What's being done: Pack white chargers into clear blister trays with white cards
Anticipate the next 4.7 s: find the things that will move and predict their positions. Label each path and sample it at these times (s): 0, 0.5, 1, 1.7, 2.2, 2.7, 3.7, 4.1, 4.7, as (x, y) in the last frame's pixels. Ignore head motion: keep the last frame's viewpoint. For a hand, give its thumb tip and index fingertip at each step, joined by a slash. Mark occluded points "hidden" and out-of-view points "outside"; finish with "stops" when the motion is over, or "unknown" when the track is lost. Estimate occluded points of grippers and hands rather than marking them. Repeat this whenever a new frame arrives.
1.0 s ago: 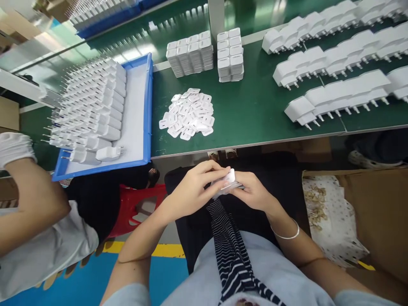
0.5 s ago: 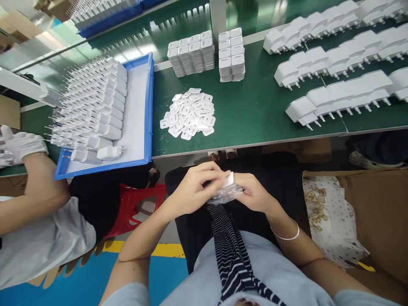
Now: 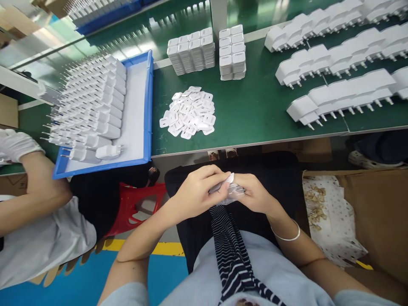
stack of white cards on clear plastic sheets: (229, 189) (227, 187) (230, 188) (226, 181) (232, 179) (229, 175) (231, 168) (229, 177) (228, 188)
left hand: (229, 186)/(235, 179) (192, 155)/(199, 161) (227, 184)/(237, 176) (193, 117)/(188, 99) (225, 181)/(231, 170) (206, 145)/(208, 155) (227, 182)/(233, 176) (224, 169)/(235, 159) (219, 163)/(217, 178)
right hand: (226, 190)/(225, 196) (231, 192)/(229, 197) (229, 192)/(228, 196) (225, 188)/(220, 186) (230, 183)/(224, 183) (230, 184)/(224, 184) (231, 175)/(225, 169) (230, 181)/(223, 180) (227, 189)/(224, 196)

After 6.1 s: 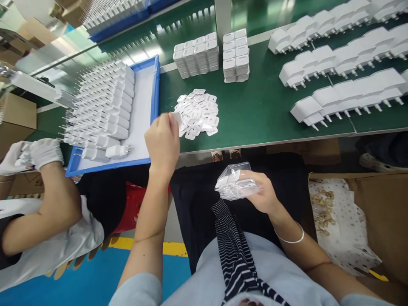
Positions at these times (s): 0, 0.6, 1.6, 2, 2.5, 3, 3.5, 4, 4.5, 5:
stack of white cards on clear plastic sheets: (235, 184) (240, 178) (237, 174) (240, 174) (240, 182) (244, 173) (270, 189) (248, 173) (235, 178) (231, 168)
right hand: (238, 185)/(230, 186) (238, 179)/(233, 176) (237, 179)/(231, 171) (240, 178)/(231, 172) (239, 183)/(232, 182) (241, 178)/(239, 174) (267, 192)/(259, 187) (245, 177)/(243, 168) (228, 182)/(228, 171) (231, 182)/(230, 173)

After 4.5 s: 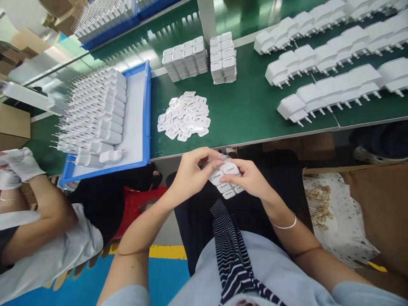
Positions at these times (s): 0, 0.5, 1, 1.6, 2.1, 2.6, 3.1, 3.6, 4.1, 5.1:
stack of white cards on clear plastic sheets: (226, 178) (222, 168) (225, 187) (229, 183) (227, 184) (228, 190) (226, 186) (228, 186) (228, 186) (207, 135)
left hand: (225, 162)/(225, 161) (210, 162)/(218, 144) (219, 174)/(228, 174) (228, 178)/(231, 173) (231, 188)/(230, 173) (222, 178)/(227, 173) (220, 170)/(228, 172) (220, 171)/(228, 171) (220, 171)/(228, 174) (193, 108)/(200, 98)
right hand: (220, 182)/(220, 172) (223, 181)/(223, 173) (225, 195)/(223, 191) (219, 192)/(225, 187) (221, 188)/(222, 187) (222, 193)/(224, 193) (219, 191)/(224, 191) (220, 189)/(223, 186) (221, 190)/(224, 187) (197, 137)/(201, 134)

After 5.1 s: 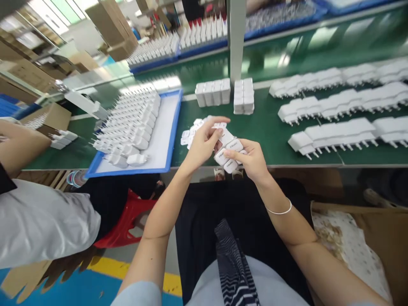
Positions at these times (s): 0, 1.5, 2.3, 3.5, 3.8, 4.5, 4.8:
stack of white cards on clear plastic sheets: (229, 151) (224, 129) (224, 135) (226, 139) (225, 141) (229, 139) (228, 135)
left hand: (220, 129)/(227, 122) (204, 119)/(209, 120) (220, 135)/(225, 120) (229, 131)/(230, 127) (220, 121)/(210, 137) (198, 115)/(205, 105) (229, 140)/(229, 126)
right hand: (222, 152)/(224, 150) (220, 136)/(221, 135) (219, 137)/(219, 133) (218, 140)/(223, 143) (217, 142)/(222, 144) (221, 134)/(224, 139) (229, 125)/(232, 139)

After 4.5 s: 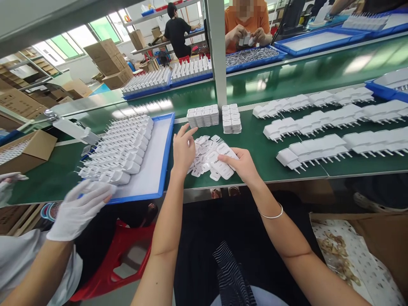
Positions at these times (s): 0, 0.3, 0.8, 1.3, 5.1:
stack of white cards on clear plastic sheets: (224, 161) (223, 157) (223, 157) (225, 155) (214, 145)
left hand: (193, 139)/(199, 129) (224, 162)/(223, 149) (216, 160)/(218, 148) (217, 156)/(220, 149) unknown
right hand: (217, 157)/(220, 161) (223, 148)/(228, 160) (221, 154)/(220, 157) (222, 152)/(220, 154) (213, 149)/(216, 148)

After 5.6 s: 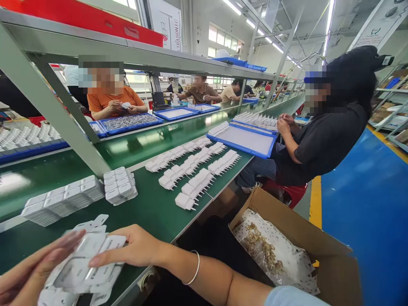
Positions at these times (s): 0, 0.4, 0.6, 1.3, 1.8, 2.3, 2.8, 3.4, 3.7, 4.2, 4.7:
stack of white cards on clear plastic sheets: (89, 262) (81, 268) (88, 262) (98, 267) (98, 278) (96, 275) (101, 273) (98, 271) (99, 271) (116, 265) (106, 273)
right hand: (77, 286)/(95, 258) (77, 300)/(104, 270) (90, 282)/(97, 266) (100, 270)/(100, 270) (100, 272)/(107, 277) (99, 269)/(104, 270) (93, 278)/(106, 279) (93, 278)/(103, 278) (95, 276)/(106, 276) (104, 255)/(126, 261) (102, 270)/(107, 269)

